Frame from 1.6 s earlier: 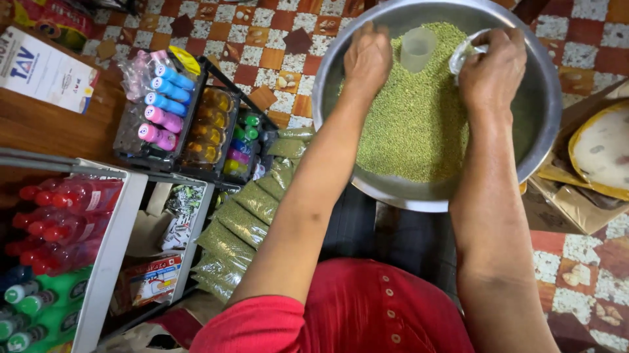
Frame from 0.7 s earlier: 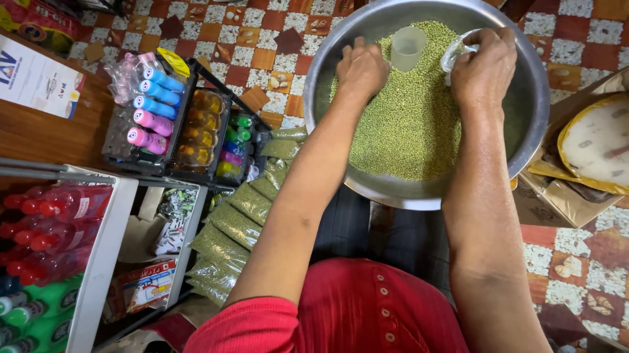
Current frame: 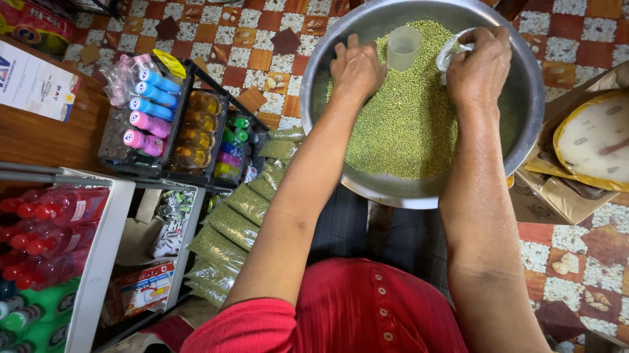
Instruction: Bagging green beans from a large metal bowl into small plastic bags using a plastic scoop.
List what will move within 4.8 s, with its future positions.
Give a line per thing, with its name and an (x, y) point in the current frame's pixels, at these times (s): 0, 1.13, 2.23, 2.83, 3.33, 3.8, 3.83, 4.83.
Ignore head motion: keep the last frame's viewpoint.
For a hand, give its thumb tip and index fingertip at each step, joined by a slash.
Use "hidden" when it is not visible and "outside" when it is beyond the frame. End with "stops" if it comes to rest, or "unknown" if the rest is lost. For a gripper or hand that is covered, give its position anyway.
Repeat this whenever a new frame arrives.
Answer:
left hand: (387, 67)/(372, 48) (363, 62)/(372, 66) (414, 25)/(416, 27) (413, 24)/(416, 38) (379, 47)/(379, 40) (379, 73)/(369, 72) (379, 70)/(372, 70) (410, 31)/(412, 29)

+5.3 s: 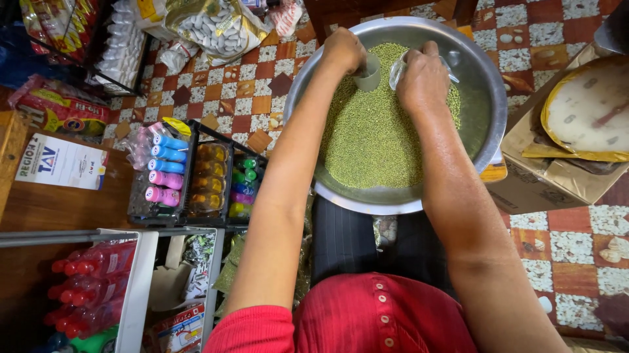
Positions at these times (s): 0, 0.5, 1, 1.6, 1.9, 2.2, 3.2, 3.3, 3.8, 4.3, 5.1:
left hand: (365, 57)/(361, 56) (360, 56)/(363, 55) (360, 121)/(331, 102) (343, 98)/(339, 86) (345, 81)/(347, 81) (346, 72)/(349, 69) (366, 58)/(366, 56) (366, 57)/(365, 54) (367, 56)/(361, 52) (357, 57)/(366, 56) (379, 98)/(350, 62)

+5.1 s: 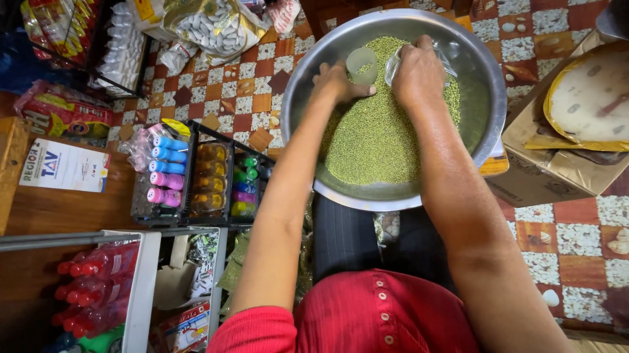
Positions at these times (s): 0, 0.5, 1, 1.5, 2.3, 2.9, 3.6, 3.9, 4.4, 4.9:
left hand: (375, 94)/(345, 58) (345, 91)/(339, 92) (351, 56)/(353, 55) (358, 53)/(362, 47) (347, 107)/(343, 103) (344, 67)/(345, 68) (356, 49)/(359, 49) (332, 64)/(331, 52) (356, 107)/(351, 92) (342, 73)/(343, 72)

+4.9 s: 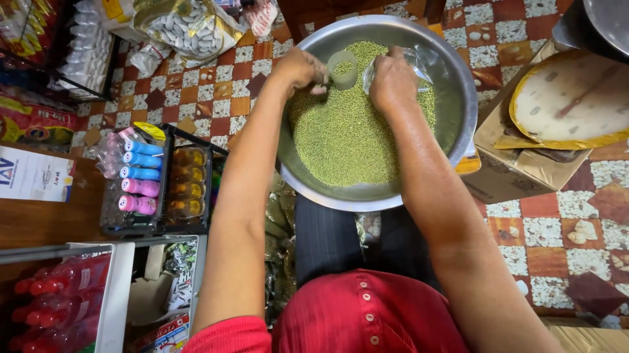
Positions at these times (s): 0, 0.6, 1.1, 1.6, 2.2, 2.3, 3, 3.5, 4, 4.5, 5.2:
left hand: (323, 77)/(324, 76) (341, 57)/(343, 56) (330, 60)/(334, 54) (345, 112)/(327, 98) (327, 96)/(324, 98) (329, 87)/(329, 87) (340, 54)/(340, 58) (337, 103)/(324, 89) (326, 95)/(323, 94) (338, 58)/(339, 55) (357, 88)/(342, 55)
right hand: (385, 82)/(376, 82) (382, 82)/(376, 81) (384, 82)/(375, 80) (386, 82)/(375, 78) (377, 82)/(376, 77) (376, 82)/(376, 79) (382, 84)/(378, 83) (383, 86)/(376, 86) (380, 78)/(375, 82) (378, 67)/(371, 71) (374, 71)/(377, 48)

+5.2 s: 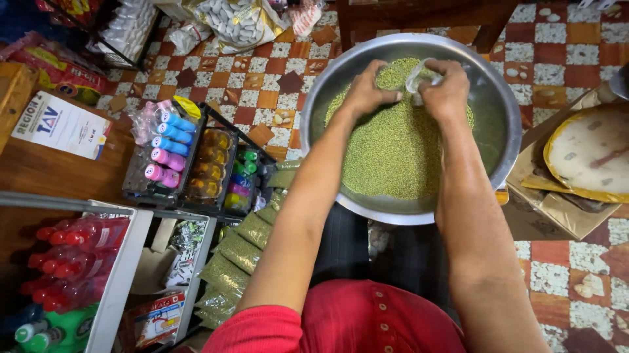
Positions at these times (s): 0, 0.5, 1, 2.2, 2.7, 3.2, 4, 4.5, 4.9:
translucent plastic scoop cup: (389, 84) (390, 90) (386, 99) (379, 76) (384, 68) (389, 60) (402, 47) (405, 45) (410, 60)
small clear plastic bag: (420, 79) (421, 68) (434, 61) (410, 74) (413, 75) (414, 76) (415, 86) (421, 85) (449, 60)
left hand: (400, 99)/(392, 66) (401, 102)/(404, 59) (394, 107)/(393, 72) (398, 87)/(398, 61) (403, 80)/(403, 61) (405, 71)/(404, 54) (412, 68)/(401, 41) (424, 63)/(418, 37) (411, 79)/(406, 39)
right hand: (422, 86)/(429, 65) (430, 78)/(430, 46) (411, 100)/(396, 70) (396, 86)/(407, 58) (398, 79)/(414, 52) (402, 68)/(420, 44) (412, 71)/(422, 43) (425, 64)/(434, 30) (444, 56)/(473, 10)

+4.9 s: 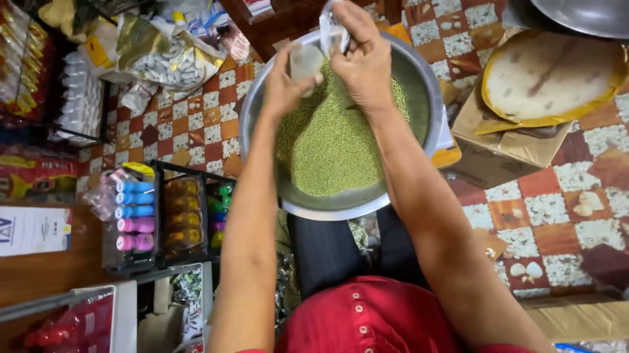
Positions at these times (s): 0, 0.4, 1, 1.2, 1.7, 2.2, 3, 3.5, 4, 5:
translucent plastic scoop cup: (306, 67) (314, 81) (315, 84) (315, 84) (315, 84) (315, 84) (316, 84) (301, 75) (297, 50) (310, 42)
small clear plastic bag: (336, 57) (341, 67) (336, 67) (338, 68) (346, 84) (347, 89) (347, 91) (345, 91) (344, 94) (342, 96)
left hand: (321, 81)/(303, 45) (329, 94)/(306, 64) (310, 128)/(311, 129) (305, 129)/(307, 126) (288, 88)/(292, 87) (311, 63)/(312, 62) (332, 101)/(311, 68) (319, 92)/(299, 58) (291, 69)/(294, 18) (295, 48)/(302, 18)
right hand: (332, 55)/(334, 7) (330, 64)/(332, 25) (332, 70)/(327, 31) (332, 70)/(330, 32) (333, 70)/(330, 32) (332, 70)/(328, 35) (333, 57)/(330, 31) (331, 60)/(329, 31) (321, 70)/(320, 37) (323, 71)/(315, 31)

